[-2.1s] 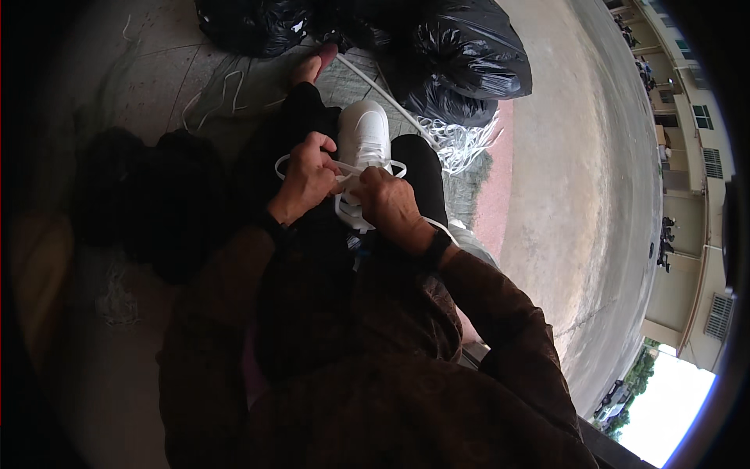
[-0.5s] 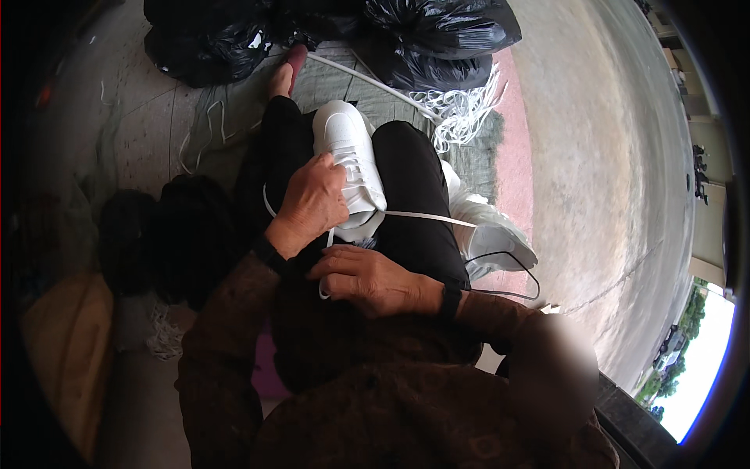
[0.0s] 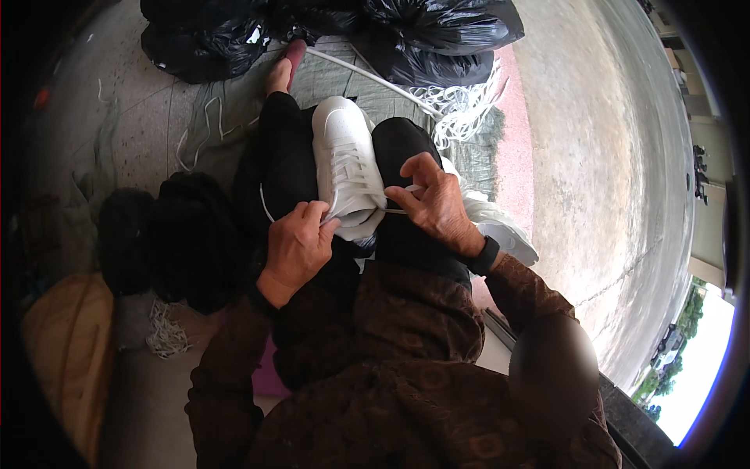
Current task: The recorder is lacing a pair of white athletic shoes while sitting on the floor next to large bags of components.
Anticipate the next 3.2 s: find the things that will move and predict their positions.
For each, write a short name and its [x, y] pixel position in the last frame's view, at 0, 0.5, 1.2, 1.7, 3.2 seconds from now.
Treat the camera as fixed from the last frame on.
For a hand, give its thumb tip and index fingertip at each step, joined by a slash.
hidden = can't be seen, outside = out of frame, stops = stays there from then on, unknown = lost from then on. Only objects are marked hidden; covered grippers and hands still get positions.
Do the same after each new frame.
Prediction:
left hand: [330, 218]/[325, 215] [324, 217]/[313, 221] [250, 220]/[249, 239] [315, 243]/[304, 255] [319, 206]/[319, 210]
right hand: [400, 182]/[411, 173] [373, 187]/[380, 181] [366, 186]/[370, 181] [366, 180]/[383, 193] [388, 198]/[383, 185]

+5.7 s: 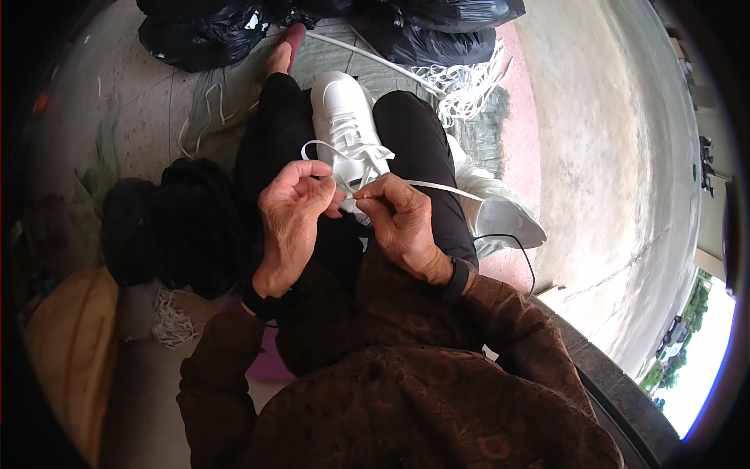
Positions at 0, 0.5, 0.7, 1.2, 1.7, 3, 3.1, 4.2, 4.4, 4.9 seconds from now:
white sneaker upper: [348, 141] [350, 143] [351, 140] [344, 134] [346, 140] [333, 149] stops
white flat shoelace: [350, 164] [357, 224] [364, 217] [364, 99] [347, 168] [329, 149] [331, 162] [331, 162] hidden hidden
white sneaker upper: hidden hidden hidden hidden hidden hidden hidden [334, 141] [373, 163] [340, 187]
white sneaker upper: [506, 219] [506, 219] [506, 219] [506, 219] [506, 219] [506, 219] [506, 219] [466, 148] [452, 126] [442, 184]
left hand: [337, 174]/[335, 171] [332, 169]/[330, 175] [331, 166]/[329, 168] [348, 178]/[363, 166] [325, 213]/[337, 188] [288, 134]/[282, 134] [284, 131]/[278, 130] [450, 190]/[433, 150] [382, 180]/[373, 127] [322, 249]/[307, 200]
right hand: [358, 200]/[361, 195] [387, 272]/[387, 280] [395, 288]/[391, 299] [400, 45]/[399, 62] [355, 221]/[365, 215] [492, 298]/[502, 297] [496, 285]/[505, 284] [414, 165]/[409, 135] [491, 159]/[512, 114] [471, 220]/[501, 190]

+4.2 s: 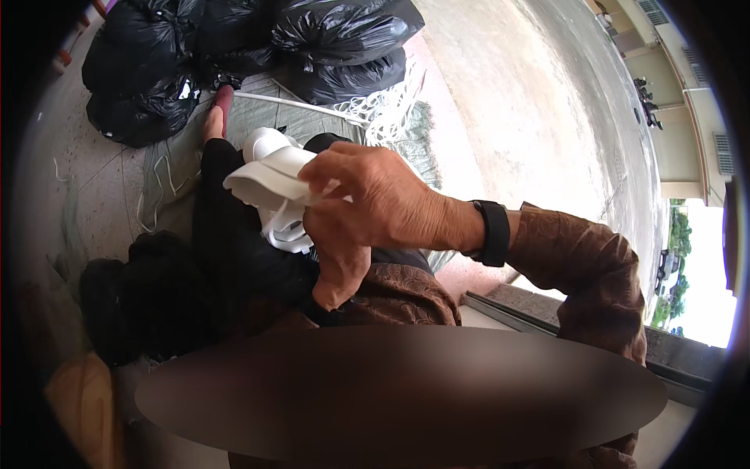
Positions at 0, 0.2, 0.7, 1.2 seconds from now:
white sneaker upper: [267, 188] [303, 199] [285, 229] [281, 208]
white sneaker upper: [384, 165] [364, 151] [370, 203] [431, 219]
left hand: [376, 206]/[355, 175] [313, 212]/[297, 169] [282, 287]/[260, 246] [276, 255]/[257, 212]
right hand: [333, 191]/[325, 168] [403, 169]/[413, 125] [405, 228]/[421, 193] [424, 255]/[430, 224]

